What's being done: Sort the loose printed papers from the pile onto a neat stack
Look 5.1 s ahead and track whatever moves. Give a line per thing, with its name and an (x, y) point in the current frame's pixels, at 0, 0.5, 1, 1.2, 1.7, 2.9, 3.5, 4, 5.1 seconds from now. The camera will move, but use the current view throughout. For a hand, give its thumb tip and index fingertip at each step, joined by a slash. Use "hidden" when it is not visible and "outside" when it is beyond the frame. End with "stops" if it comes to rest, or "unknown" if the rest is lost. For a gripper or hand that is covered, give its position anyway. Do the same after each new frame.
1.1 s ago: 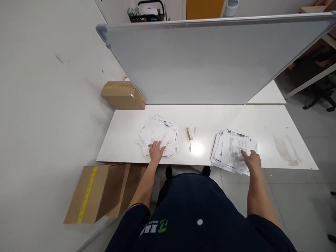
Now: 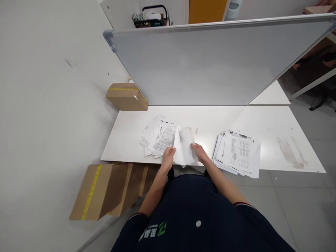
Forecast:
blank white paper sheets: (184, 146) (191, 142) (187, 148) (189, 146) (195, 147) (197, 145) (199, 146) (201, 154) (203, 149)
left hand: (176, 148)/(175, 150) (176, 147)/(177, 143) (177, 143)/(177, 140) (181, 143)/(181, 140) (187, 146)/(187, 146) (185, 145)/(186, 144) (184, 145)/(187, 145) (186, 145)/(189, 143) (189, 145)/(193, 137)
right hand: (192, 143)/(190, 146) (200, 141)/(199, 142) (196, 149)/(197, 144) (199, 145)/(199, 139) (202, 146)/(201, 144) (208, 146)/(207, 149) (211, 148)/(213, 140) (209, 154)/(209, 157) (211, 152)/(212, 154)

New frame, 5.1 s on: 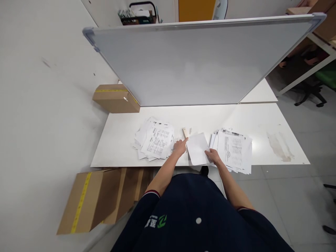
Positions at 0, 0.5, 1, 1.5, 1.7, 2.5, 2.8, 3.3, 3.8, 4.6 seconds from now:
blank white paper sheets: (198, 149) (229, 149) stops
paper sheets with printed diagrams: (159, 140) (159, 140) (158, 140) (174, 148) (180, 149) (182, 148) (171, 146) (180, 149) (185, 147) (185, 151)
left hand: (184, 145)/(188, 138) (166, 150)/(158, 142) (161, 149)/(163, 150) (173, 154)/(175, 154) (166, 149)/(161, 144) (147, 145)/(145, 139) (162, 150)/(163, 148) (172, 149)/(170, 145) (179, 147)/(181, 145) (176, 150)/(179, 148)
right hand: (206, 151)/(207, 153) (236, 153)/(241, 153) (187, 150)/(187, 147) (179, 146)/(178, 147) (186, 147)/(185, 147) (185, 146)/(184, 145) (185, 142)/(180, 144) (186, 150)/(183, 148) (192, 147)/(190, 145) (197, 148)/(195, 148)

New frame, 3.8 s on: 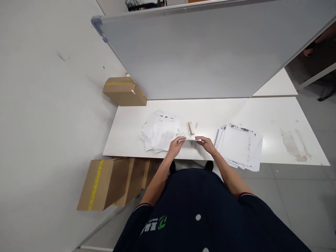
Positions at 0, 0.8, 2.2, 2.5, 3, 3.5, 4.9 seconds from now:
paper sheets with printed diagrams: (190, 139) (191, 143) (200, 145) (206, 147) (204, 143) (209, 143) (238, 144)
left hand: (184, 140)/(186, 138) (182, 143)/(184, 141) (184, 139)/(185, 140) (187, 138)/(189, 132) (188, 137)/(192, 131) (187, 137)/(190, 131) (159, 143)/(159, 145)
right hand: (197, 141)/(196, 139) (203, 142)/(200, 142) (209, 148)/(208, 149) (213, 151)/(213, 153) (210, 147)/(210, 148) (217, 149)/(215, 149) (178, 146)/(181, 149)

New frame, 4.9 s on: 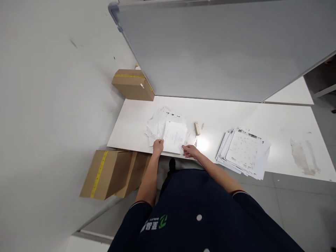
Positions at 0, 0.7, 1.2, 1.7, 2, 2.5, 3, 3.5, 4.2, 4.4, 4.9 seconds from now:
faintly printed white paper sheets: (175, 137) (181, 142) (179, 140) (188, 143) (192, 144) (200, 145) (201, 142) (200, 143) (200, 146) (199, 146) (208, 150)
left hand: (163, 140)/(163, 142) (170, 143)/(170, 144) (160, 143)/(160, 143) (179, 146)/(177, 143) (181, 140)/(181, 141) (191, 145)/(193, 143) (191, 142)/(188, 146) (191, 141)/(189, 144) (187, 146)/(192, 144) (186, 147)/(192, 144) (192, 143)/(192, 144)
right hand: (182, 145)/(184, 149) (190, 144)/(191, 148) (198, 143)/(199, 147) (197, 144)/(196, 144) (201, 144)/(200, 143) (208, 146)/(207, 144) (209, 144)/(208, 142) (210, 146)/(209, 146) (212, 146)/(211, 147) (212, 147)/(210, 147) (215, 150)/(214, 149)

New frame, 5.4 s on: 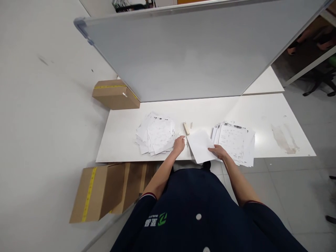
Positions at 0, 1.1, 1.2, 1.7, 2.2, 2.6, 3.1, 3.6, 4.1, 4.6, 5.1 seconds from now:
faintly printed white paper sheets: (202, 147) (209, 141) (220, 141) (230, 141) stops
paper sheets with dark smudges: hidden hidden hidden (160, 134) (174, 143) (188, 144) (185, 146) (187, 144) (186, 140) (190, 139) (190, 141)
left hand: (183, 139)/(186, 137) (181, 139)/(183, 133) (176, 142)/(174, 135) (166, 145)/(168, 145) (182, 157)/(184, 155) (174, 145)/(170, 139) (169, 142)/(170, 140) (192, 155)/(191, 150) (178, 140)/(178, 138) (178, 141)/(174, 132) (180, 143)/(182, 138)
right hand: (208, 149)/(209, 149) (217, 145)/(217, 144) (226, 145)/(227, 145) (226, 141)/(230, 140) (182, 143)/(183, 144) (196, 143)/(196, 144) (192, 143)/(191, 141) (193, 143)/(193, 142) (196, 141)/(194, 139) (203, 140)/(198, 139) (204, 140)/(202, 139)

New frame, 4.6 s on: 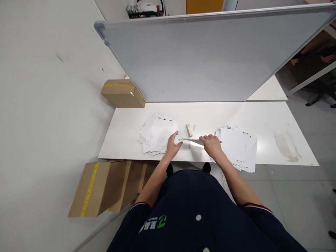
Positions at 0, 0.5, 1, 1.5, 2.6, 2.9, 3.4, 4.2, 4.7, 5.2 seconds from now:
paper sheets with dark smudges: (193, 141) (193, 142) (194, 142) (193, 141) (193, 138) (192, 139) (202, 152) (203, 146) (225, 144) (236, 145)
left hand: (181, 142)/(178, 133) (183, 144)/(185, 139) (183, 143)/(186, 141) (182, 141)/(185, 140) (186, 139)/(187, 138) (186, 138)/(187, 139) (192, 149)/(193, 149) (191, 143)/(190, 136) (176, 145)/(173, 138) (169, 146)/(170, 146)
right hand: (206, 142)/(201, 141) (206, 143)/(205, 142) (205, 142)/(204, 143) (205, 141)/(205, 141) (198, 139)/(197, 137) (201, 142)/(200, 141) (207, 152)/(208, 152) (207, 146)/(208, 147) (231, 146)/(231, 146) (217, 142)/(218, 140)

